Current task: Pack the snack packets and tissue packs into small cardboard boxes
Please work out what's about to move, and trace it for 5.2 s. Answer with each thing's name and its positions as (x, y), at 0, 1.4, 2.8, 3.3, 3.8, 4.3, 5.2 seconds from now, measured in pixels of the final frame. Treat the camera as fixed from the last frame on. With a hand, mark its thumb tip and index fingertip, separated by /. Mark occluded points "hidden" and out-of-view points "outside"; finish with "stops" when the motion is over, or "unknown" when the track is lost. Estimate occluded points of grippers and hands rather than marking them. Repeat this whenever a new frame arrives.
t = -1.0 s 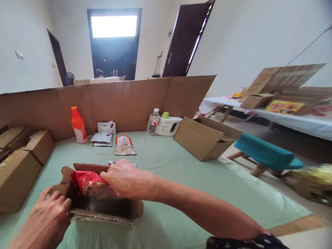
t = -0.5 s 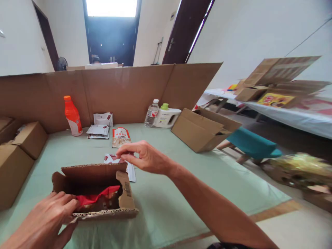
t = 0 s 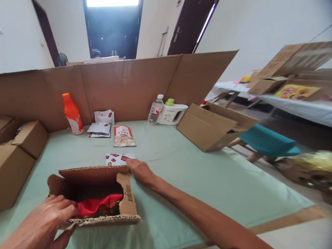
small taped cardboard box: (93, 197) (92, 196) (79, 188) (47, 141) (45, 138) stops
small cardboard box with torn flaps: (214, 127) (214, 127) (214, 127) (214, 127) (214, 127) (213, 126) (97, 180)
left hand: (69, 221)/(77, 223) (68, 225)/(72, 230) (61, 220)/(59, 199) (53, 149)/(44, 145) unknown

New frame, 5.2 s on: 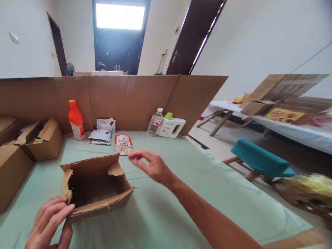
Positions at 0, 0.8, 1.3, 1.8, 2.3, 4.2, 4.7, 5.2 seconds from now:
small cardboard box with torn flaps: (96, 187) (89, 188) (89, 188) (89, 188) (97, 193) (101, 206) (99, 200) (99, 202)
orange and white snack packet: (123, 144) (149, 168) outside outside (99, 158) (102, 212) stops
white packet with brown squares: (100, 136) (100, 136) (100, 136) (100, 136) hidden (101, 148) (118, 137) (87, 207)
white packet with brown squares: (100, 142) (100, 142) (100, 142) (100, 142) hidden (101, 152) (105, 159) (105, 159)
right hand: (129, 161)/(123, 158) (156, 156)/(154, 160) (194, 236)/outside outside (111, 153)/(108, 154) (106, 154)/(109, 152) (126, 142)/(123, 141) (97, 199)/(85, 203)

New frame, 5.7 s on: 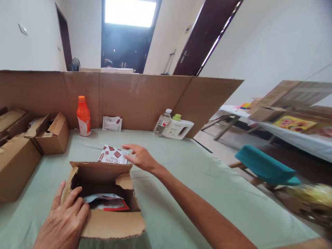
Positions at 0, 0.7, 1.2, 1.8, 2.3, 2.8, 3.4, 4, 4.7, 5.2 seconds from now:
small cardboard box with torn flaps: (104, 199) (106, 199) (107, 198) (105, 198) hidden hidden (106, 197) (105, 196) (102, 194) (105, 191)
white packet with brown squares: (114, 155) (136, 137) (107, 186) (104, 196) (104, 196) (104, 196) (104, 196) (104, 196) hidden hidden
white packet with brown squares: (112, 124) (112, 124) (112, 124) (112, 124) (113, 123) (130, 154) (167, 153) (96, 185) hidden hidden
right hand: (124, 158)/(120, 151) (139, 143)/(137, 144) (129, 187)/(120, 194) (115, 165)/(111, 167) (117, 120)/(118, 119) (136, 154)/(135, 154) (161, 166)/(162, 169) (105, 190)/(106, 192) (129, 198)/(116, 180) (126, 217)/(118, 193)

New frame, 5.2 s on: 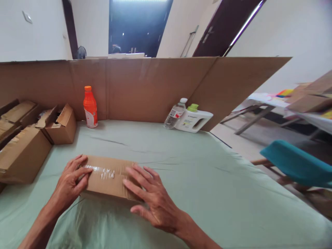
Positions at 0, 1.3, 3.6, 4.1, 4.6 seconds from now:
small cardboard box with torn flaps: (110, 178) (43, 157) (47, 159) stops
left hand: (85, 173)/(92, 170) (50, 178)/(54, 168) (68, 202)/(63, 190) (68, 202)/(63, 191) (69, 206)/(63, 195)
right hand: (130, 203)/(122, 181) (69, 172)/(64, 161) unknown

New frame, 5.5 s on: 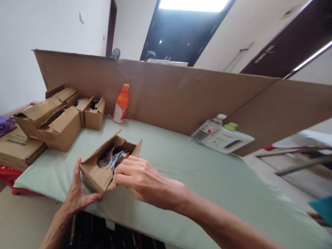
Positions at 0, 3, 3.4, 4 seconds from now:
small cardboard box with torn flaps: (108, 165) (134, 182) (127, 177) (126, 163)
orange and white snack packet: (126, 156) (120, 184) (140, 151) (148, 123)
left hand: (100, 191)/(76, 161) (110, 195)/(101, 161) (106, 193)/(97, 161) (104, 187)/(94, 160)
right hand: (120, 176)/(122, 185) (131, 183)/(128, 185) (157, 147)/(151, 152) (151, 135)/(147, 128)

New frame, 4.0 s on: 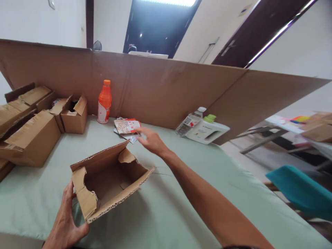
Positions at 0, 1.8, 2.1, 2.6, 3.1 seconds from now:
small cardboard box with torn flaps: (108, 181) (272, 187) stops
small brown cardboard box: (34, 140) (111, 196) (122, 221) (114, 194) (103, 196)
white Super Meal packet: hidden (105, 180) (112, 193) (110, 181) (148, 134)
left hand: (86, 211)/(72, 180) (70, 218)/(77, 221) (77, 237)/(91, 240) (96, 213)/(79, 168) (82, 215)/(62, 178)
right hand: (136, 138)/(132, 130) (200, 207)/(191, 203) (130, 202)/(117, 190) (126, 177)/(123, 182) (158, 123)/(162, 131)

